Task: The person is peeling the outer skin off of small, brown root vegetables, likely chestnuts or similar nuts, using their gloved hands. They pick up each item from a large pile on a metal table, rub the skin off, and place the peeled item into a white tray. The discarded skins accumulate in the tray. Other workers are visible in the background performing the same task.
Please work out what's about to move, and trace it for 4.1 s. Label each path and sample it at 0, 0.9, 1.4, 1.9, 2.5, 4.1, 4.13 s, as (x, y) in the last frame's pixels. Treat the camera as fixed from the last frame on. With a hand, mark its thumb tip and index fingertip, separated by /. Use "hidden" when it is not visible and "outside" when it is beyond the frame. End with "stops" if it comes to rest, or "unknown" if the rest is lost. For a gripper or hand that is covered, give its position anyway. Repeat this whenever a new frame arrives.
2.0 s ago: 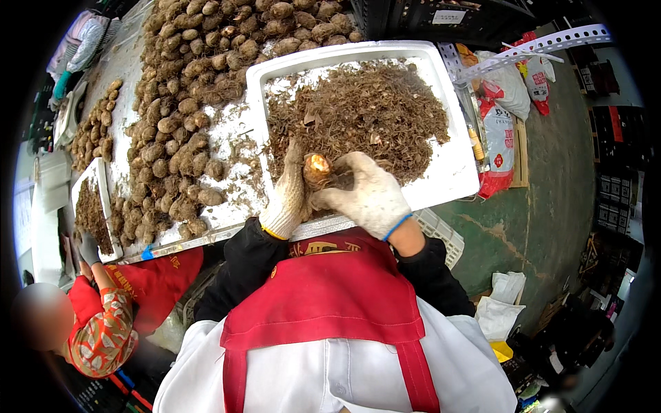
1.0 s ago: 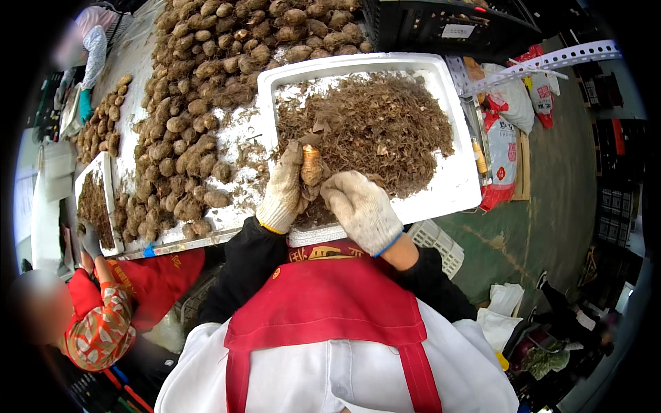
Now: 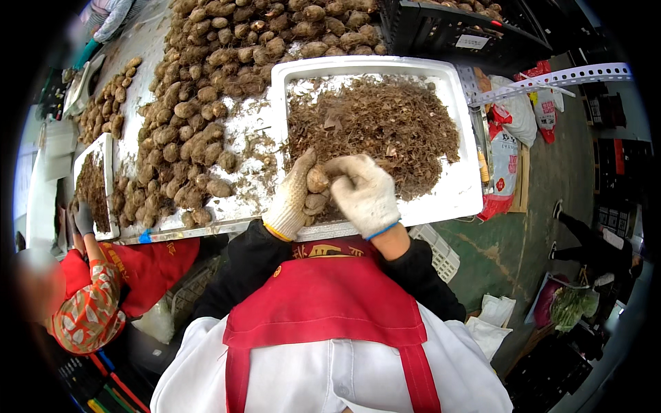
small brown taro root: (318, 180) (143, 109) hidden hidden hidden hidden hidden
round hairy taro root: (313, 49) (313, 49) (317, 43) (303, 57) (337, 155) (372, 167) (374, 167)
left hand: (306, 151)/(321, 170) (129, 109)/(134, 106) (322, 53)/(317, 42) (287, 47)/(298, 46) (326, 143)/(339, 129) (343, 186)/(333, 192) (341, 185)/(331, 193)
right hand: (334, 180)/(331, 170) (375, 167)/(383, 147) (341, 185)/(342, 168) (353, 174)/(360, 151) (333, 182)/(341, 140) (363, 183)/(380, 148) (361, 183)/(380, 148)

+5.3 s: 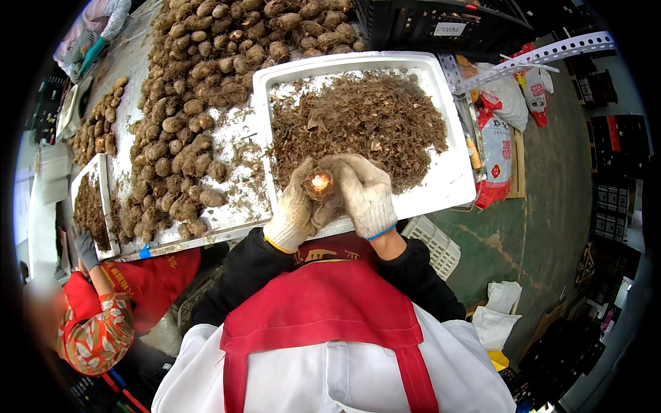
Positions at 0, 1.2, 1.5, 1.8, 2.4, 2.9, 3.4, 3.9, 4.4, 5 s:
round hairy taro root: (320, 185) (323, 183) (339, 193) (341, 201) (345, 196) (340, 194) (339, 180) (323, 183) (322, 189) (316, 186)
left hand: (300, 158)/(331, 173) (303, 157)/(330, 168) (324, 171)/(340, 169) (326, 197)/(334, 180) (319, 186)/(325, 178) (302, 173)/(302, 173) (309, 175)/(311, 171) (295, 152)/(326, 155) (298, 157)/(323, 172) (288, 158)/(318, 160)
right hand: (340, 168)/(328, 164) (337, 212)/(344, 159) (332, 202)/(334, 163) (333, 210)/(334, 174) (330, 213)/(334, 170) (326, 211)/(328, 168) (324, 203)/(329, 163) (320, 199)/(317, 157) (350, 165)/(348, 163) (320, 197)/(318, 171)

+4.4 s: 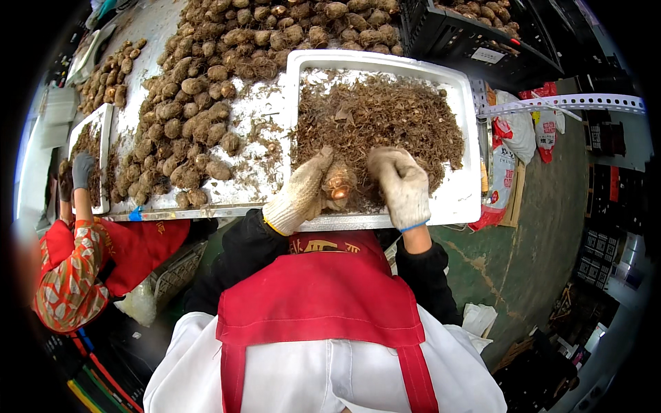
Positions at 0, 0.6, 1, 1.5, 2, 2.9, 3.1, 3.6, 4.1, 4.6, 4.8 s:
round hairy taro root: (340, 183) (336, 178) (343, 186) (335, 186) (334, 182) (280, 152) (179, 87) hidden hidden hidden hidden
long brown taro root: hidden (332, 17) (332, 17) (332, 17) (332, 17) (332, 17) (332, 17) (332, 17) (344, 37) (348, 175) (350, 175)
left hand: (322, 146)/(344, 166) (310, 144)/(339, 153) (325, 156)/(349, 162) (321, 155)/(341, 163) (322, 157)/(330, 159) (264, 121)/(296, 132) (152, 71)/(173, 68) (328, 16)/(316, 21) (354, 38)/(360, 49) (342, 179)/(347, 160) (341, 160)/(352, 144)
right hand: (374, 165)/(371, 162) (341, 191)/(344, 164) (378, 156)/(373, 155) (367, 159)/(362, 155) (347, 182)/(345, 163) (369, 173)/(384, 146) (385, 175)/(396, 151) (367, 184)/(375, 162) (395, 179)/(410, 150) (335, 192)/(341, 160) (331, 192)/(333, 166)

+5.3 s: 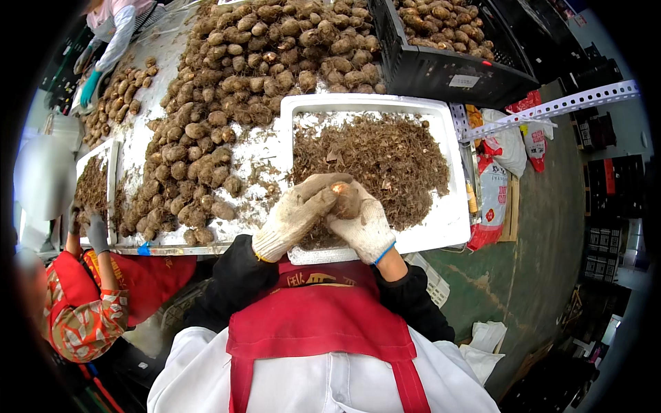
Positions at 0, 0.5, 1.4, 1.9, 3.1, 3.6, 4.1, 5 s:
long brown taro root: (345, 199) (346, 204) (346, 205) (349, 205) (355, 199) (341, 212) (331, 219) (343, 211)
left hand: (334, 191)/(346, 181) (328, 188)/(340, 186) (326, 200)/(331, 190) (327, 203)/(330, 192) (320, 198)/(315, 186) (326, 197)/(323, 187) (330, 208)/(331, 203) (329, 209)/(330, 194)
right hand: (328, 217)/(338, 182) (334, 222)/(344, 182) (335, 223)/(341, 187) (333, 222)/(341, 186) (338, 215)/(341, 194) (327, 234)/(326, 203) (328, 236)/(338, 192) (360, 206)/(360, 190)

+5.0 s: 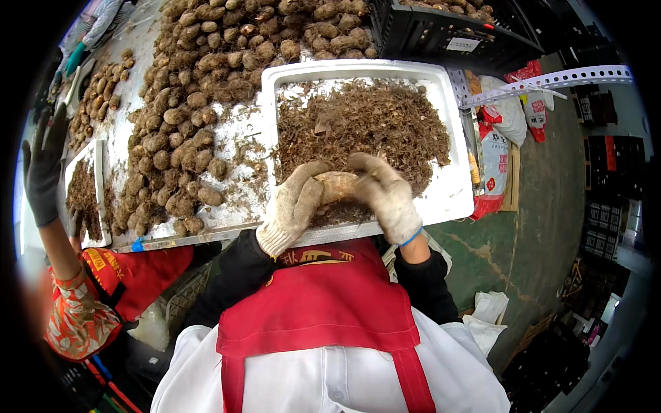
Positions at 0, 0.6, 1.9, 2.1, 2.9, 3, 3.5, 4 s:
long brown taro root: (336, 187) (332, 190) (322, 192) (321, 194) (314, 179) (315, 179) (244, 207) (217, 249)
left hand: (320, 186)/(321, 169) (333, 208)/(316, 169) (323, 208)/(308, 177) (326, 210)/(308, 180) (312, 198)/(296, 171) (309, 195)/(298, 169) (231, 214)/(249, 194) (203, 243)/(210, 241)
right hand: (354, 181)/(354, 162) (336, 194)/(338, 161) (333, 194)/(327, 175) (338, 191)/(322, 174) (334, 188)/(331, 161) (334, 187)/(330, 161) (326, 187)/(321, 169) (319, 188)/(310, 173)

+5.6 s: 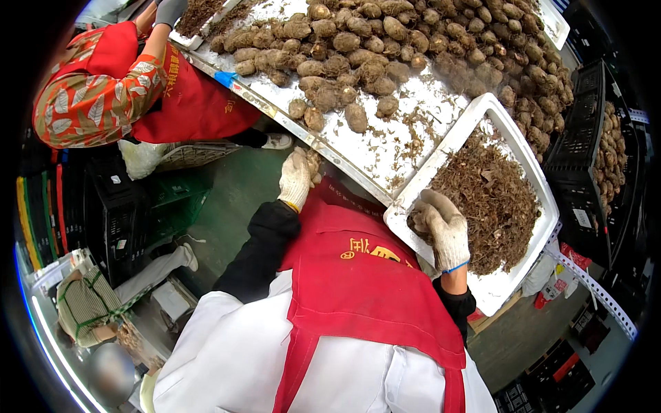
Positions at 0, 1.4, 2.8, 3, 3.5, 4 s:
long brown taro root: (311, 163) (423, 194) (412, 203) (410, 204) (406, 207) (406, 194)
left hand: (302, 150)/(310, 160) (407, 177)/(417, 176) (404, 190)/(410, 186) (407, 179)/(414, 186) (400, 180)/(403, 182) (399, 162)/(409, 173)
right hand: (428, 208)/(424, 195) (422, 206)/(434, 177) (430, 202)/(422, 182) (454, 197)/(449, 183) (431, 204)/(421, 196) (451, 197)/(448, 187)

